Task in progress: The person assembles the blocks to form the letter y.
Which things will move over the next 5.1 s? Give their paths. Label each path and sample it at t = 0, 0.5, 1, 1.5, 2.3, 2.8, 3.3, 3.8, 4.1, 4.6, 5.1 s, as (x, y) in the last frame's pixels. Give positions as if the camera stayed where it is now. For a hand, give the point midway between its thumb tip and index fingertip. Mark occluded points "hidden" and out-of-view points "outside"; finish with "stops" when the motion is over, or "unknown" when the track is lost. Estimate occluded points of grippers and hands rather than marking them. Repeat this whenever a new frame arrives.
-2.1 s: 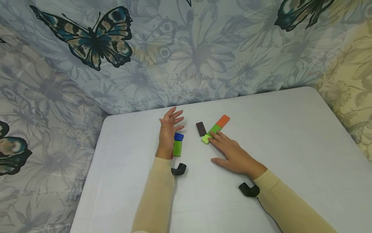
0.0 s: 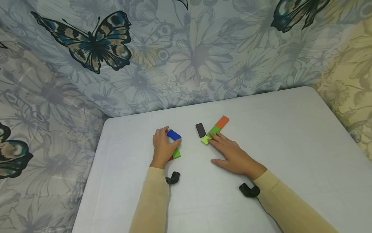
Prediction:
blue block: (174, 135) (174, 133) (174, 132) (173, 130) (173, 129) (174, 125) (177, 121) (181, 117) (184, 115) (187, 115) (191, 115)
left hand: (179, 133) (180, 132) (180, 131) (179, 130) (179, 128) (180, 125) (183, 120) (187, 115) (189, 113) (192, 114) (196, 114)

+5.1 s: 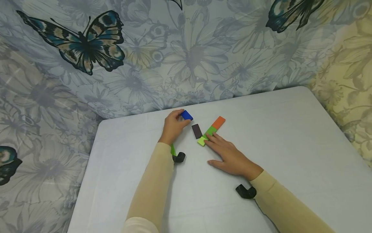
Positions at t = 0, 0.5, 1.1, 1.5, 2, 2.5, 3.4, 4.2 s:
left hand: (192, 115) (193, 115) (196, 116) (197, 116) (197, 116) (196, 114) (174, 105) (164, 113)

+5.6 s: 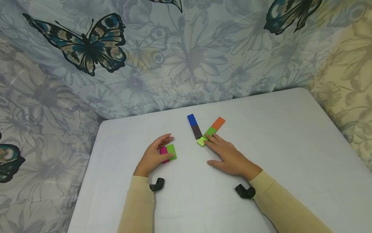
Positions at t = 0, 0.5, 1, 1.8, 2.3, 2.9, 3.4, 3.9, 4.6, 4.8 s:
green block: (171, 151) (172, 150) (174, 149) (175, 148) (172, 143) (172, 141) (179, 142) (188, 146) (193, 151) (193, 151)
left hand: (177, 145) (180, 147) (179, 148) (180, 148) (178, 144) (177, 141) (185, 142) (193, 146) (195, 149) (193, 150)

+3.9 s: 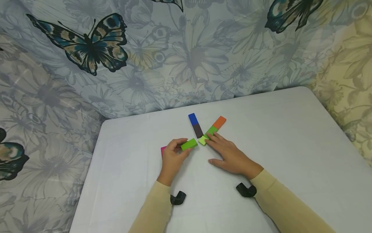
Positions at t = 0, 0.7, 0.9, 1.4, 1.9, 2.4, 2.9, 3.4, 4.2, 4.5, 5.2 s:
green block: (189, 145) (194, 150) stops
left hand: (194, 145) (197, 148) (194, 149) (196, 149) (197, 149) (195, 147) (187, 141) (165, 134) (162, 142) (165, 145) (167, 150)

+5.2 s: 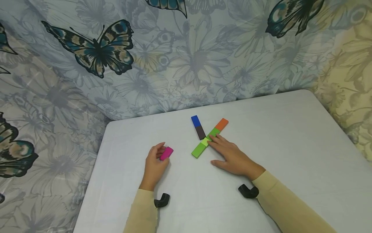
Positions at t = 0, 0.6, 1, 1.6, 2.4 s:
magenta block: (166, 153) (168, 152) (167, 151) (168, 150) (182, 158)
left hand: (170, 151) (173, 152) (172, 151) (174, 150) (187, 159)

